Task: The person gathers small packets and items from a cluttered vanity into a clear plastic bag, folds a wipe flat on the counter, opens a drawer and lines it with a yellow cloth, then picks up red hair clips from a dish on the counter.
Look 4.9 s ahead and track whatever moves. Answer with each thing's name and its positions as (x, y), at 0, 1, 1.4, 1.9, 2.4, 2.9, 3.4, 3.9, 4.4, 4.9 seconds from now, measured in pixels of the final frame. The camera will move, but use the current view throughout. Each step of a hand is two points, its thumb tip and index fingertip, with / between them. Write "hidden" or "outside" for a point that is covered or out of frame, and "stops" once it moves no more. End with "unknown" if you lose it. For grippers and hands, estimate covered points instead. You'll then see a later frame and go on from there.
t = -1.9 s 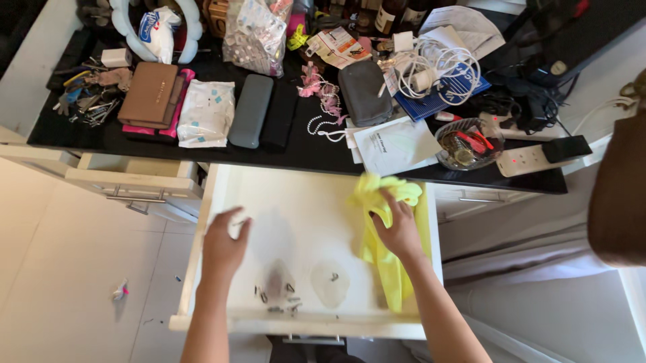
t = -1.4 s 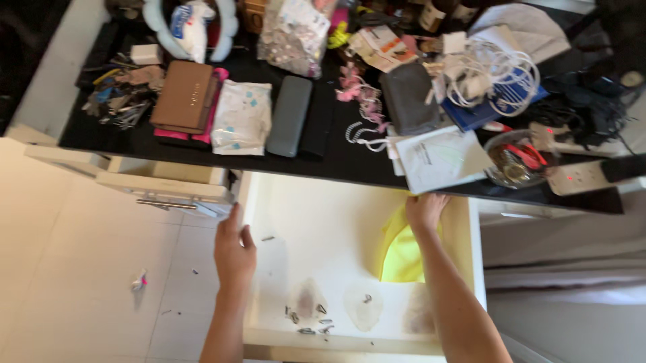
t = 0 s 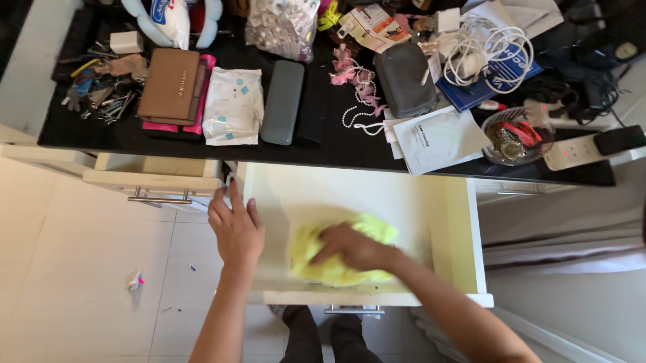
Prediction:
yellow cloth: (338, 250) (355, 242) (277, 245) (314, 247) (353, 247) (358, 249) (448, 227) (587, 272) (612, 257) (530, 233)
left hand: (254, 204)/(235, 182) (245, 212)/(232, 188) (247, 203)/(233, 179) (247, 202)/(234, 178) (248, 200)/(234, 177) (250, 202)/(237, 178) (253, 214)/(239, 194) (383, 217)/(385, 202) (470, 247)/(465, 226) (497, 251)/(491, 233)
right hand: (351, 254)/(315, 263) (360, 264)/(359, 224) (289, 271)/(261, 245) (320, 269)/(290, 267) (363, 271)/(313, 268) (368, 278)/(346, 270) (454, 235)/(448, 205) (621, 255)/(618, 243) outside/(645, 246) (605, 221)/(572, 199)

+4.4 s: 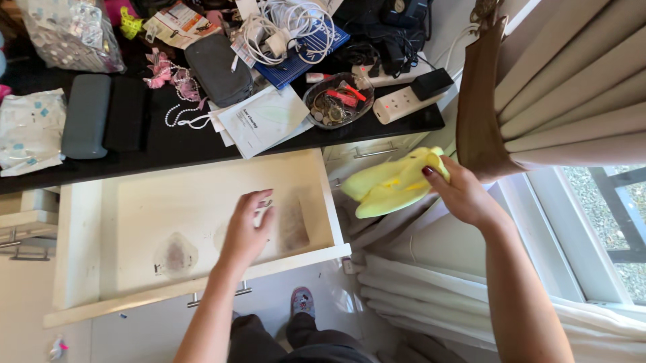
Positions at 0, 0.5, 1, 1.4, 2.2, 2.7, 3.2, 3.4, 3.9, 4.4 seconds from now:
yellow cloth: (396, 184) (309, 180) (109, 184) (97, 184) (109, 193) (90, 193) (56, 208) (46, 216) (56, 213) (48, 212)
small dark hair clip: hidden hidden hidden hidden hidden hidden (163, 266) (163, 266) (166, 265) (142, 182)
left hand: (276, 209)/(270, 190) (289, 204)/(287, 190) (100, 208)/(89, 188) (89, 208)/(82, 189) (92, 214)/(91, 196) (74, 218)/(75, 199) (39, 237)/(36, 219) (32, 243)/(30, 227) (40, 238)/(36, 219) (35, 237)/(30, 220)
right hand: (426, 172)/(420, 167) (350, 151)/(333, 139) (276, 199)/(264, 194) (257, 231)/(247, 232) (242, 251)/(238, 246) (234, 261)/(231, 259) (163, 124)/(159, 118) (169, 121)/(158, 120) (202, 268)/(198, 259) (181, 172)/(176, 170)

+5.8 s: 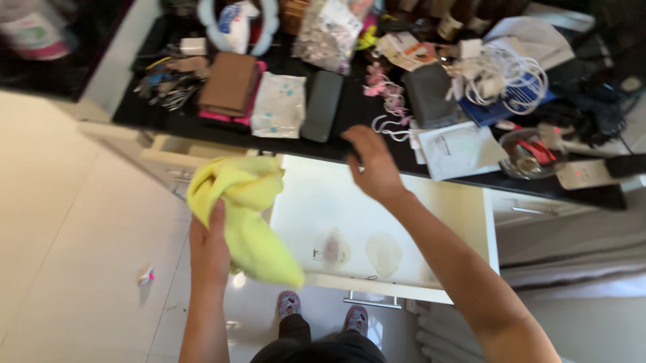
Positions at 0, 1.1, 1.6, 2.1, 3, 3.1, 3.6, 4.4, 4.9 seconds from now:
yellow cloth: (240, 210) (127, 262) (109, 210) (217, 188) (370, 221) (370, 219) (367, 223) (365, 222) (360, 224)
left hand: (217, 206)/(219, 193) (11, 258)/(24, 240) outside (120, 62)/(118, 47) (465, 223)/(473, 204) (439, 228)/(440, 218) (326, 181)/(306, 174) (366, 189)/(362, 188) (324, 179)/(325, 180)
right hand: (352, 157)/(345, 134) (177, 187)/(152, 186) (212, 173)/(192, 166) (326, 218)/(295, 205) (465, 269)/(468, 253) (461, 259)/(462, 246) (436, 187)/(443, 185) (436, 201)/(447, 197) (436, 207)/(436, 204)

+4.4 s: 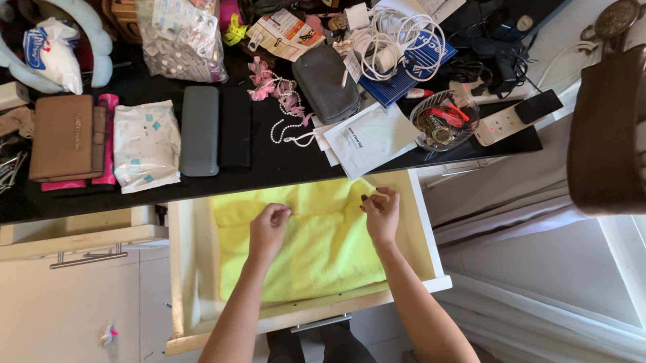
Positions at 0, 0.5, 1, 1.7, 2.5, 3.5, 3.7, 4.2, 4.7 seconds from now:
left hand: (290, 211)/(286, 210) (230, 228)/(233, 227) (130, 278)/(127, 275) (138, 269)/(130, 262) (79, 307)/(133, 287) outside outside (162, 282)/(184, 276) (236, 221)/(206, 214)
right hand: (367, 198)/(378, 191) (368, 206)/(367, 204) (368, 203)/(359, 202) (369, 198)/(364, 195) (276, 248)/(276, 237) (104, 335)/(90, 335) (112, 317)/(86, 322) (244, 241)/(241, 230) (376, 201)/(375, 193)

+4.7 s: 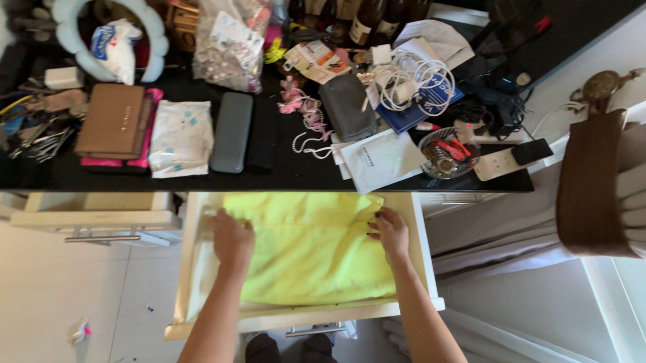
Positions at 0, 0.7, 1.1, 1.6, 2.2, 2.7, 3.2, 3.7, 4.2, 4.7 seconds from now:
yellow cloth: (313, 249) (319, 240) (318, 239) (304, 245) (299, 238) (300, 231) stops
left hand: (246, 218)/(220, 206) (241, 174)/(238, 165) (230, 165)/(237, 154) (239, 252)/(229, 245) (246, 268)/(236, 222) (241, 250)/(237, 222) stops
right hand: (378, 218)/(378, 211) (389, 179)/(380, 172) (374, 183)/(372, 173) (379, 254)/(388, 243) (380, 259)/(384, 241) (322, 297)/(305, 295) (325, 297)/(322, 298) (322, 280)/(314, 279) (317, 299)/(314, 302) (316, 282)/(312, 284)

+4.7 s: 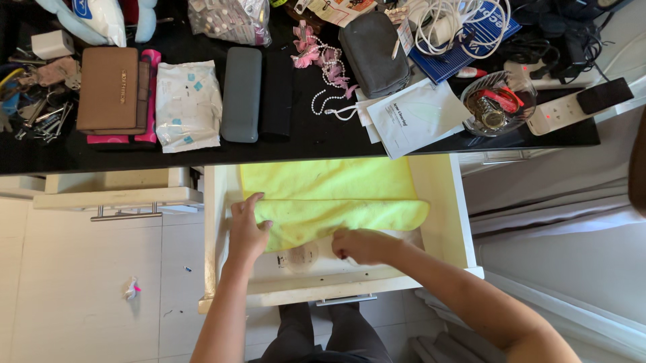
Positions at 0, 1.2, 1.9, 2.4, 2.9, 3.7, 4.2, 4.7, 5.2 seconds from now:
yellow cloth: (328, 200) (323, 197) (327, 196) (325, 197) (329, 208) (316, 230) (316, 225) (318, 216) (325, 210)
left hand: (270, 223)/(261, 195) (267, 219)/(260, 190) (266, 216)/(258, 187) (271, 226)/(256, 192) (264, 240)/(257, 217) (258, 243)/(246, 228) (291, 212)/(269, 180) (289, 195)/(273, 167) (306, 251)/(305, 258)
right hand: (347, 254)/(343, 256) (352, 184)/(342, 179) (339, 236)/(326, 231) (416, 200)/(423, 189) (415, 218)/(427, 218) (401, 239)/(407, 232) (343, 218)/(357, 189) (356, 189)/(369, 162) (339, 250)/(336, 247)

